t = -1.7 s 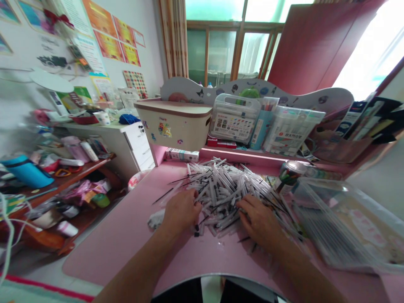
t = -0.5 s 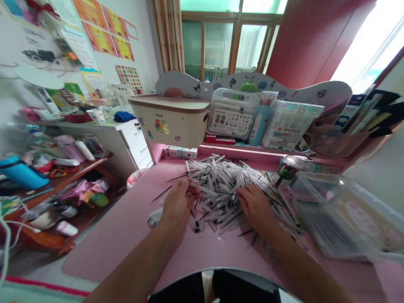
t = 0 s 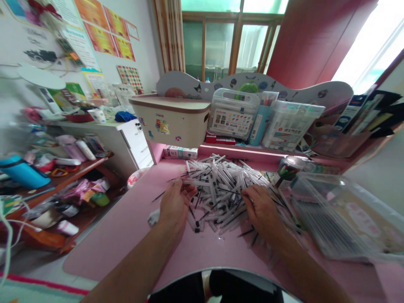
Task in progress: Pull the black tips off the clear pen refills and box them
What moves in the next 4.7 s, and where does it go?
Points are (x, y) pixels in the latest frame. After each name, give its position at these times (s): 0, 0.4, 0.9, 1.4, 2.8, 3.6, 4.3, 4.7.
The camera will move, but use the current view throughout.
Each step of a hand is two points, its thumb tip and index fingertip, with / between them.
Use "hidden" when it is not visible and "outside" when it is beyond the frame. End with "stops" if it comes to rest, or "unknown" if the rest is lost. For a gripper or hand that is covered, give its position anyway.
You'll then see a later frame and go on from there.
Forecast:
clear pen barrel: (189, 183) (188, 181) (191, 180) (199, 185) (202, 183) (204, 185) (206, 187) (207, 188)
black ink refill: (236, 193) (235, 193) (233, 194) (227, 198) hidden hidden hidden hidden
left hand: (181, 177)/(184, 180) (183, 178)/(184, 180) (189, 175)/(188, 179) (197, 178)/(195, 182) (192, 182)/(196, 181) (194, 183)/(197, 181) (197, 185)/(200, 183) (198, 185)/(202, 184)
right hand: (245, 196)/(241, 199) (245, 196)/(241, 199) (249, 198)/(243, 200) (241, 205)/(237, 205) (225, 223)/(224, 228) (219, 222)/(219, 222) (217, 220)/(216, 222) (217, 220)/(216, 222)

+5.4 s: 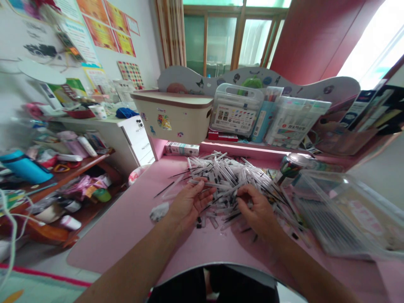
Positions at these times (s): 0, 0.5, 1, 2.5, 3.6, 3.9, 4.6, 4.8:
clear pen barrel: (210, 185) (218, 189) (217, 190) (221, 190) (221, 192) (220, 191) (201, 182) (203, 183)
left hand: (204, 184)/(204, 181) (208, 187)/(209, 183) (210, 188)/(211, 186) (214, 188)/(213, 186) (219, 189)/(215, 189) (219, 189)/(215, 188) (195, 177)/(197, 179) (197, 178)/(200, 180)
right hand: (240, 200)/(237, 199) (242, 196)/(237, 196) (238, 197)/(237, 199) (243, 194)/(240, 198) (241, 193)/(240, 207) (239, 196)/(240, 205) (216, 218)/(212, 215) (216, 216)/(217, 218)

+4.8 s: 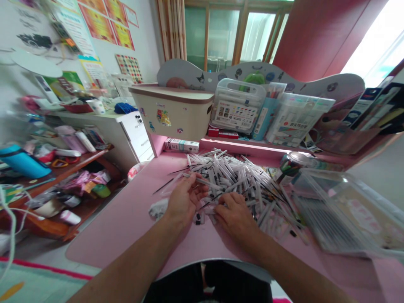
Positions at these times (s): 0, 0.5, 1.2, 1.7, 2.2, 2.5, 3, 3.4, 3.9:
clear pen barrel: (202, 180) (203, 179) (211, 186) (217, 197) (223, 204) (226, 203) (230, 207) stops
clear pen cap: (213, 219) (230, 202) (236, 200) (231, 203) (240, 187) (237, 193) hidden hidden hidden
left hand: (196, 175)/(199, 177) (197, 176)/(201, 178) (222, 191)/(218, 194) (233, 204)/(227, 204) (230, 202)/(236, 204) (234, 204)/(235, 212) (235, 210)/(238, 220) (231, 211)/(239, 212) (229, 210)/(236, 208)
right hand: (215, 213)/(216, 215) (232, 208)/(238, 208) (236, 206)/(246, 206) (229, 210)/(230, 206) (243, 189)/(241, 184) (243, 191)/(239, 187) (242, 198)/(239, 203) (237, 200)/(235, 205) (236, 199)/(235, 205)

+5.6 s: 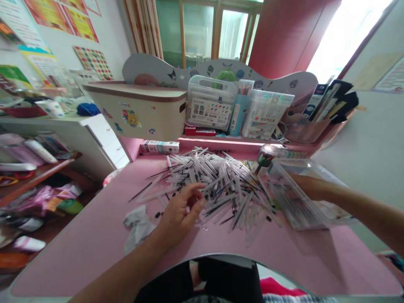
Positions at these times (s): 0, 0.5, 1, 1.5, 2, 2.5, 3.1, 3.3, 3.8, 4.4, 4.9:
clear pen barrel: hidden hidden hidden hidden hidden hidden hidden hidden (207, 188) (187, 177) (180, 178)
left hand: (203, 200)/(205, 190) (204, 206)/(210, 199) (205, 207)/(211, 205) (204, 207)/(211, 206) (202, 205)/(208, 203) (187, 189)/(192, 186) (181, 194)/(188, 193) (184, 198)/(191, 197) (201, 210)/(201, 210) (179, 178)/(177, 178) (170, 176)/(168, 173)

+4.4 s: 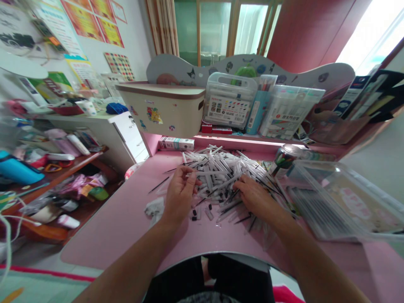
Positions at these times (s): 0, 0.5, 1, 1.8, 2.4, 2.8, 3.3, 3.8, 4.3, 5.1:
clear pen barrel: (203, 173) (196, 174) (199, 175) (227, 193) (210, 167) (216, 172) (222, 175) (221, 175) (221, 180) (222, 181)
black ink refill: hidden (224, 187) (228, 179) hidden hidden hidden hidden hidden hidden hidden
left hand: (196, 174)/(194, 174) (188, 172)/(185, 169) (185, 172)/(182, 169) (216, 197)/(216, 194) (209, 181)/(208, 180) (209, 183)/(208, 180) (206, 182)/(207, 179) (207, 182)/(208, 179) (209, 186)/(212, 183) (208, 185)/(213, 183)
right hand: (244, 192)/(234, 194) (236, 188)/(232, 191) (243, 185)/(239, 187) (249, 179)/(247, 178) (221, 198)/(217, 200) (207, 207)/(205, 207) (241, 176)/(243, 174) (240, 175)/(243, 172) (239, 179)/(239, 175) (238, 177)/(239, 183)

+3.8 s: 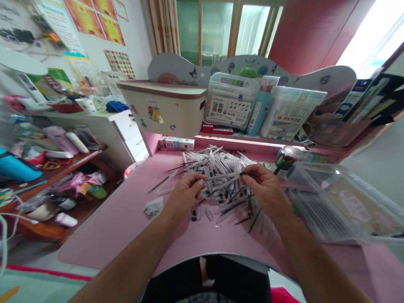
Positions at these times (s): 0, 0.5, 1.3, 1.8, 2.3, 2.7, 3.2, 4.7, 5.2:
clear pen barrel: (222, 176) (222, 180) (222, 181) (223, 181) (223, 181) (222, 183) (203, 174) (206, 183) (206, 184)
right hand: (241, 176)/(244, 173) (239, 179)/(240, 176) (239, 178)/(240, 184) (241, 176)/(241, 187) (240, 177)/(240, 184) (238, 178)/(243, 191) (220, 201)/(220, 205) (223, 195)/(224, 196) (220, 194)/(221, 196)

